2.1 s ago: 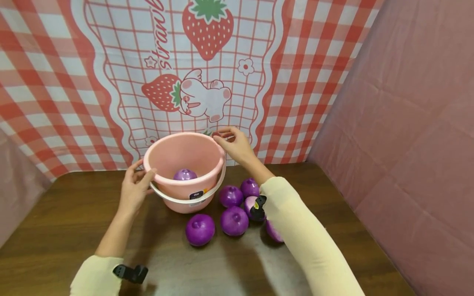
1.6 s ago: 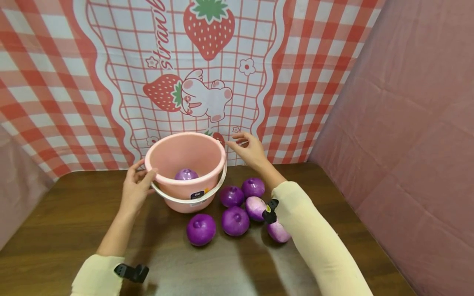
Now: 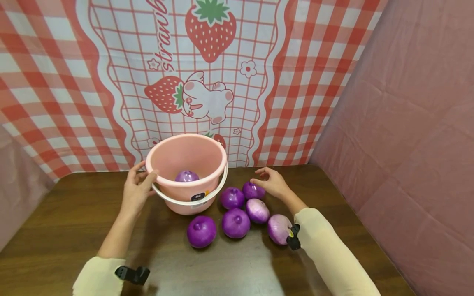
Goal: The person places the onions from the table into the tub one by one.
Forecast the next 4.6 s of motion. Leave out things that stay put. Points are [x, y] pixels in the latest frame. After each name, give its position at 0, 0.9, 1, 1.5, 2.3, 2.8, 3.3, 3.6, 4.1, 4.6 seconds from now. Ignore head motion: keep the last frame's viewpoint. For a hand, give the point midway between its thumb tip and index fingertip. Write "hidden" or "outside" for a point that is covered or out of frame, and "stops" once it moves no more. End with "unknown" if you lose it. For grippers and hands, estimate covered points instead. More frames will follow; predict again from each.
dark purple onion: [253, 190] [256, 189] [255, 189] [256, 188] [260, 181] [261, 175] [258, 170] [255, 167] [251, 160] [249, 156]
right hand: [257, 176] [259, 185] [259, 186] [260, 186] [265, 179] [266, 173] [264, 168] [261, 164] [257, 158] [254, 154]

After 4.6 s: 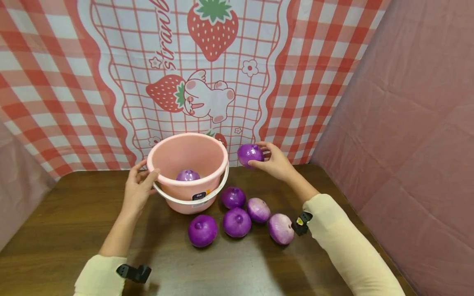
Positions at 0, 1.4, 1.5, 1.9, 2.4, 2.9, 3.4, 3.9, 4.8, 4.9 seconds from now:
dark purple onion: [250, 155] [235, 146] [234, 146] [230, 145] [223, 144] [217, 144] [210, 144] [206, 145] [196, 150] [196, 150]
right hand: [256, 153] [241, 144] [240, 143] [236, 142] [230, 142] [223, 141] [217, 142] [213, 142] [203, 147] [202, 147]

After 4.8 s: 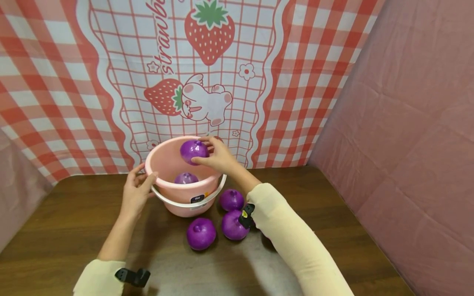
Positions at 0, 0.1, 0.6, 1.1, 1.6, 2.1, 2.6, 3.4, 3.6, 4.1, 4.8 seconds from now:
dark purple onion: [194, 152] [193, 152] [192, 154] [192, 155] [193, 160] [192, 162] [201, 177] stops
right hand: [200, 150] [200, 150] [197, 151] [197, 154] [198, 159] [196, 160] [197, 159] [205, 148] [213, 146] [231, 156] [259, 183]

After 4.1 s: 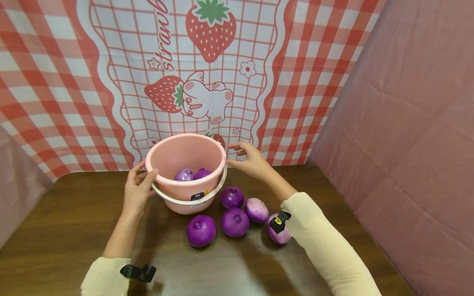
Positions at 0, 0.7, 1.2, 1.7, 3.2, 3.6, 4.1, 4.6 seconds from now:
large pale purple onion: [278, 230] [278, 230] [278, 230] [278, 230] [280, 209] [277, 198] [275, 181] [271, 171]
right hand: [231, 154] [260, 181] [276, 199] [280, 213] [283, 200] [282, 189] [284, 173] [280, 164]

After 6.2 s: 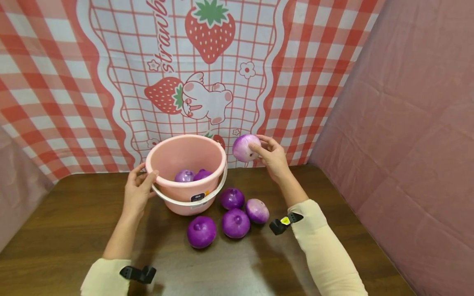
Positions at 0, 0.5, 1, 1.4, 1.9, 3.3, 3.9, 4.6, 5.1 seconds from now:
large pale purple onion: [246, 148] [237, 145] [228, 145] [220, 143] [211, 141] [196, 144] [194, 146] [174, 176] [174, 176]
right hand: [258, 141] [248, 139] [239, 137] [231, 136] [221, 134] [205, 136] [203, 137] [207, 135] [219, 135]

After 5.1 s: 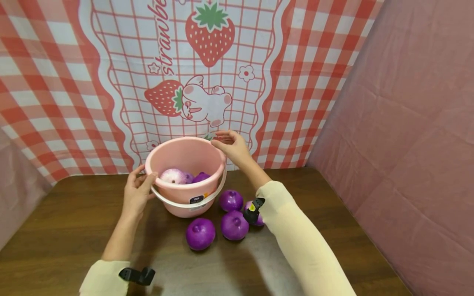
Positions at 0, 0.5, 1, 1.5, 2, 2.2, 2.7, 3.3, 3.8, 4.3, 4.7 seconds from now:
right hand: [219, 138] [231, 149] [239, 159] [245, 171] [253, 181] [253, 184] [253, 192] [256, 203] stops

